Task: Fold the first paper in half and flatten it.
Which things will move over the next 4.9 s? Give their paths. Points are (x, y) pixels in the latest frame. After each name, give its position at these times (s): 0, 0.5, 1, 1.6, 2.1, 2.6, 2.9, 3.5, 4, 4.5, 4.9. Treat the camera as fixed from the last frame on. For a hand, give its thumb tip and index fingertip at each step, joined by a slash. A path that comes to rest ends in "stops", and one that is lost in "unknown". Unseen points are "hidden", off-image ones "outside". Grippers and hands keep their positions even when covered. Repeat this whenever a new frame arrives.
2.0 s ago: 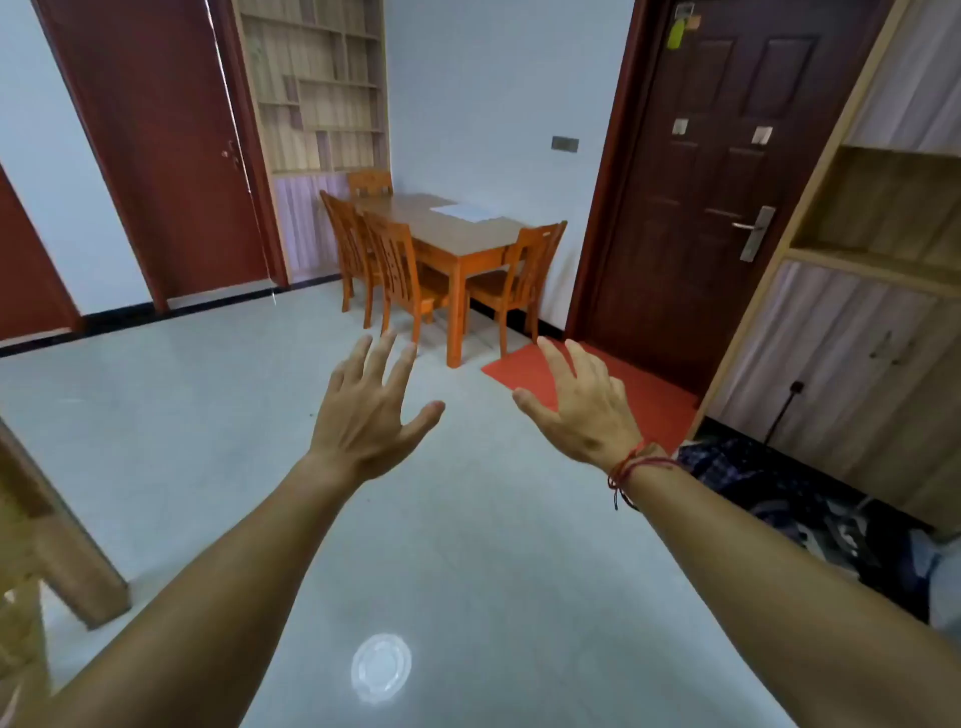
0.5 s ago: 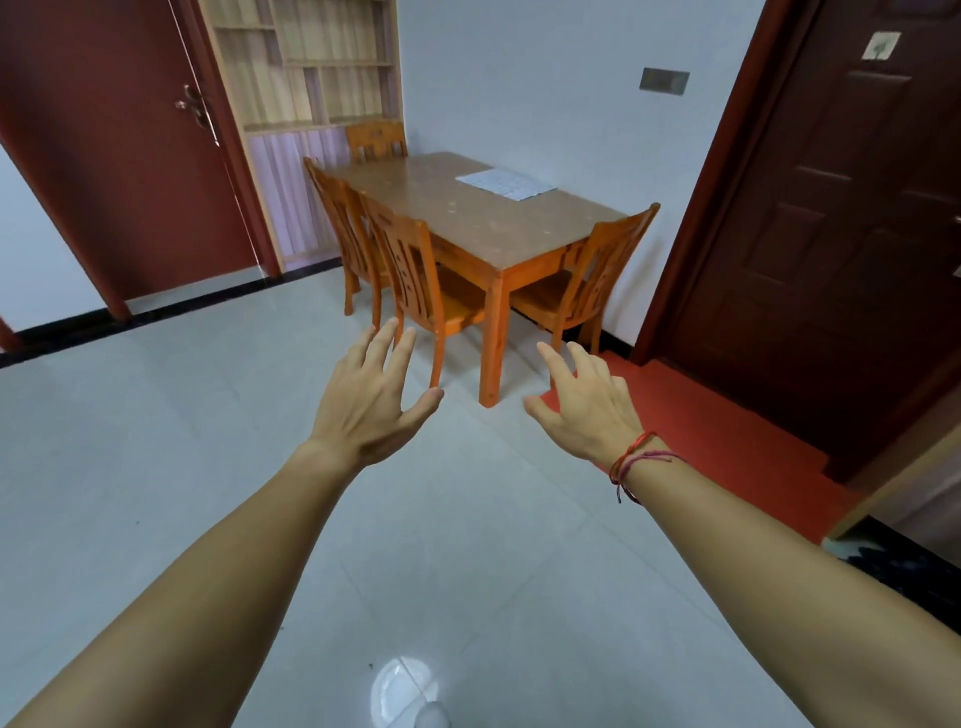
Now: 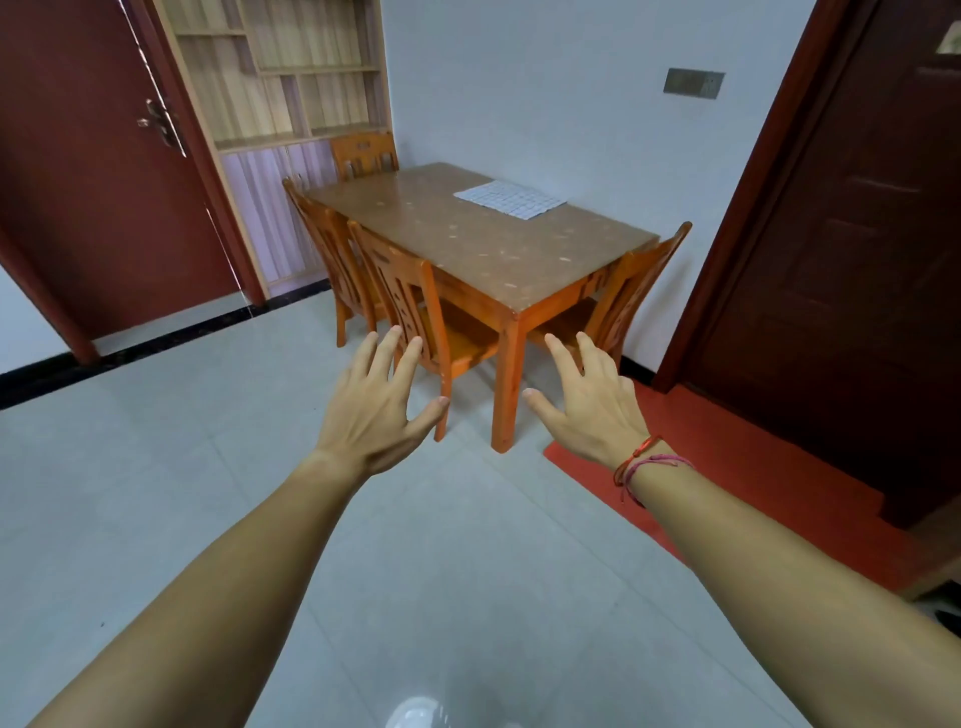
left hand: (443, 394)/(411, 339) (454, 269)/(431, 243) (448, 228)/(431, 208) (448, 189)/(440, 175) (468, 181)/(461, 172) (483, 179)/(479, 169) (484, 177)/(482, 171) (501, 204)/(498, 198) (518, 216)/(514, 209) (518, 217)/(514, 211) (505, 215)/(508, 216)
right hand: (531, 387)/(555, 333) (510, 274)/(528, 247) (489, 235)/(504, 216) (481, 191)/(496, 177) (497, 184)/(509, 173) (506, 184)/(519, 175) (511, 187)/(526, 180) (517, 204)/(528, 197) (521, 217)/(531, 209) stops

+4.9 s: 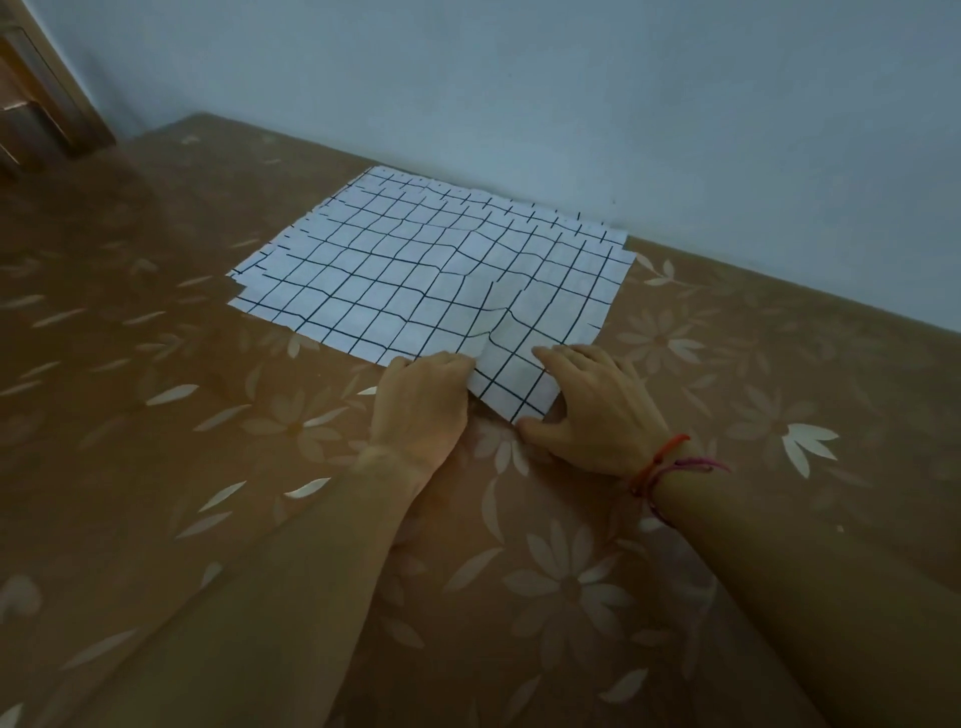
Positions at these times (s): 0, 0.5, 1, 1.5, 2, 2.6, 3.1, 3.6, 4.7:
white grid-patterned paper sheet: (443, 290) (429, 326) (406, 409) (347, 563) outside outside outside outside outside
left hand: (452, 380)/(466, 372) (408, 434)/(413, 436) (352, 657)/(376, 618) outside outside unknown
right hand: (518, 420)/(536, 343) (556, 442)/(548, 429) (529, 595)/(536, 568) outside unknown

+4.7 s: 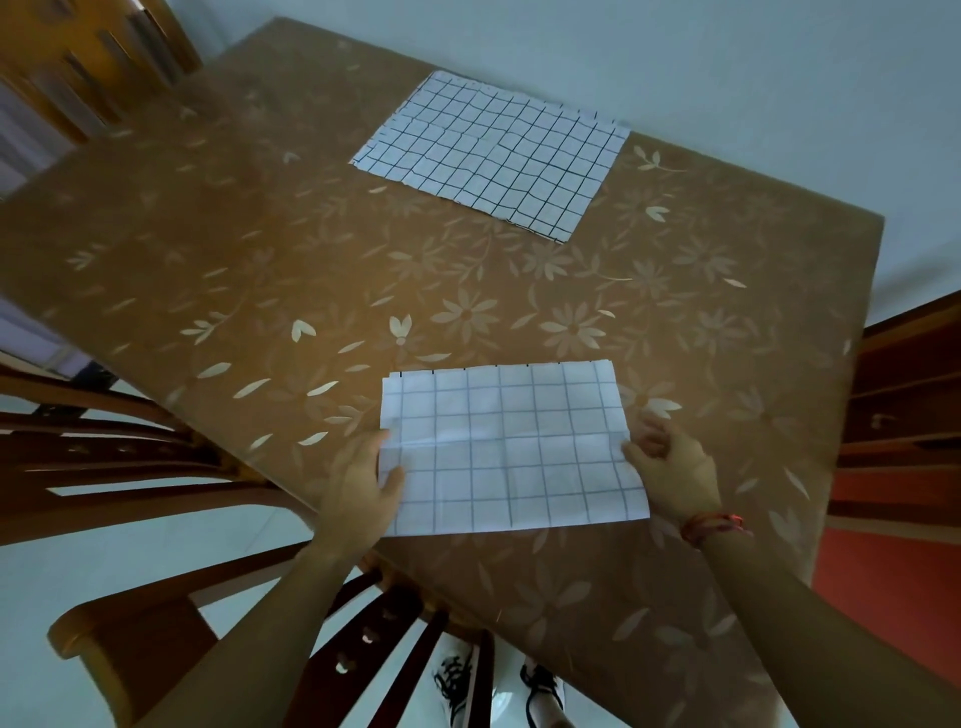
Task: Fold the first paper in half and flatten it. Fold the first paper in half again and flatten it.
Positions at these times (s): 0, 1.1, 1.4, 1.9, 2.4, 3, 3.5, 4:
left hand: (403, 461)/(392, 431) (513, 586)/(499, 522) (500, 580)/(483, 523) (434, 573)/(415, 518) (429, 571)/(399, 528) (503, 536)/(499, 487) (501, 552)/(496, 496) (503, 540)/(496, 493)
right hand: (623, 443)/(642, 413) (507, 560)/(514, 519) (501, 569)/(512, 521) (552, 569)/(577, 522) (594, 557)/(621, 527) (614, 484)/(625, 463) (632, 406)/(627, 416) (601, 397)/(607, 407)

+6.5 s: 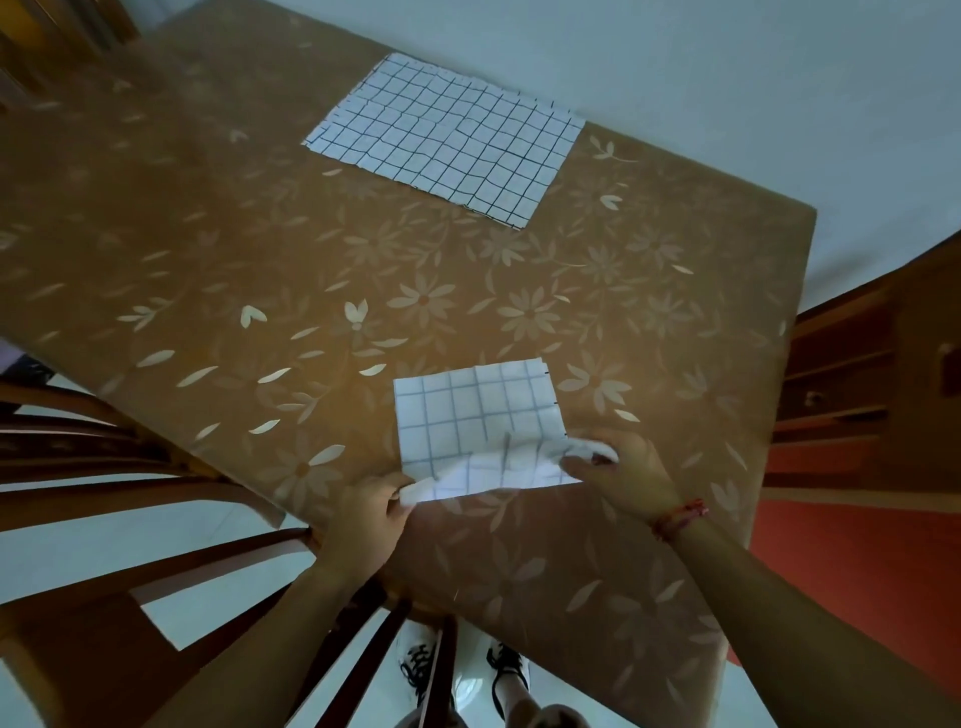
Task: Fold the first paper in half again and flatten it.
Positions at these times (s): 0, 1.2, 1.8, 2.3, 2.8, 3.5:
left hand: (410, 490)/(414, 500) (453, 518)/(453, 485) (457, 546)/(442, 495) (439, 550)/(422, 505) (467, 513)/(458, 470) (461, 518)/(458, 468)
right hand: (565, 460)/(565, 443) (531, 474)/(531, 446) (483, 531)/(493, 483) (541, 517)/(559, 468) (551, 477)/(550, 455) (561, 394)/(568, 400)

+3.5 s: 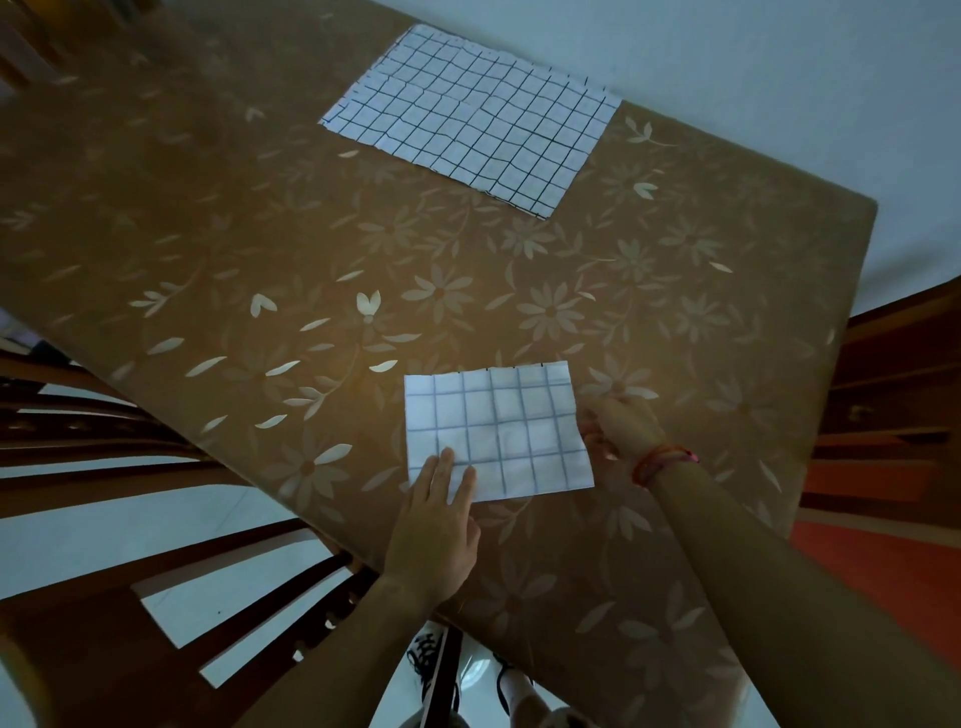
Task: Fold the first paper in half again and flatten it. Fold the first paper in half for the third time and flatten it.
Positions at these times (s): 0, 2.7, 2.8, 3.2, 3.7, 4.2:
white grid-patterned paper sheet: (495, 431) (500, 470) (498, 457) (495, 450) (493, 447) (497, 443)
left hand: (468, 526)/(468, 473) (430, 505)/(435, 506) (430, 493)/(427, 500) (433, 476)/(427, 458) (434, 480)/(436, 454) (441, 470)/(443, 429)
right hand: (581, 402)/(588, 409) (596, 525)/(588, 529) (560, 488)/(575, 506) (557, 464)/(561, 462) (555, 444)/(568, 431) (476, 459)/(489, 415)

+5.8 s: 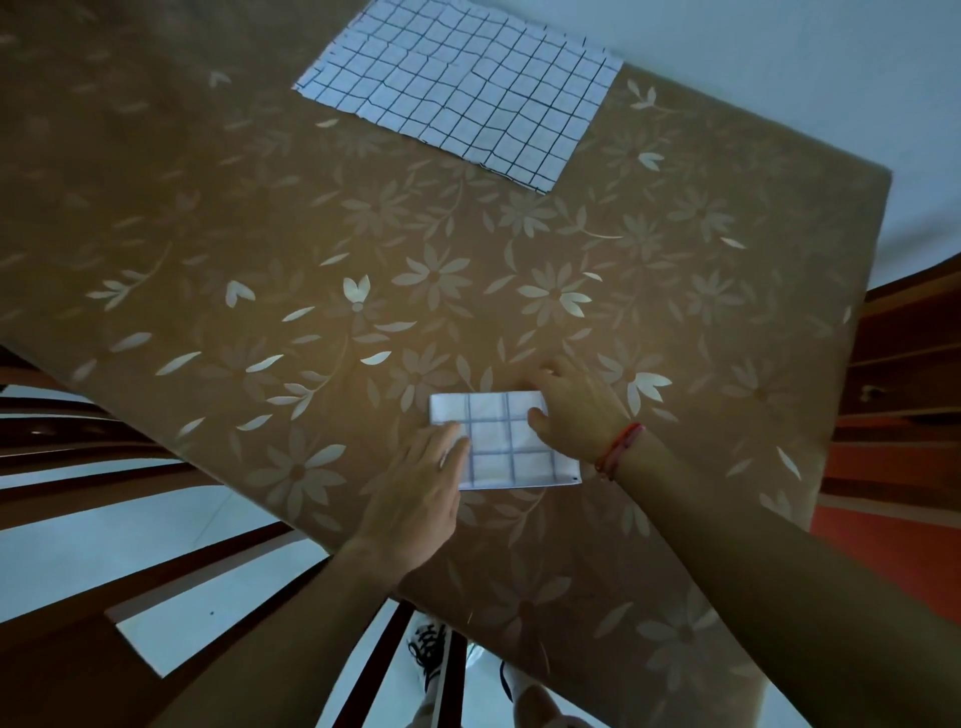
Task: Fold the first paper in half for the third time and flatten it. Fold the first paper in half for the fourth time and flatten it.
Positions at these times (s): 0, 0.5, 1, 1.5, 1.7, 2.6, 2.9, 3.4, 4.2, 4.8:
white grid-patterned paper sheet: (503, 440) (505, 442) (506, 441) (524, 455) (531, 464) (528, 494) (527, 477) (525, 472) (513, 468) (512, 465)
left hand: (452, 490)/(463, 447) (458, 517)/(471, 468) (457, 517)/(472, 470) (479, 531)/(486, 476) (489, 540)/(492, 489) (479, 526)/(482, 517) (480, 507)/(474, 516) (480, 490)/(475, 460) (480, 484)/(480, 440) (482, 490)/(478, 442)

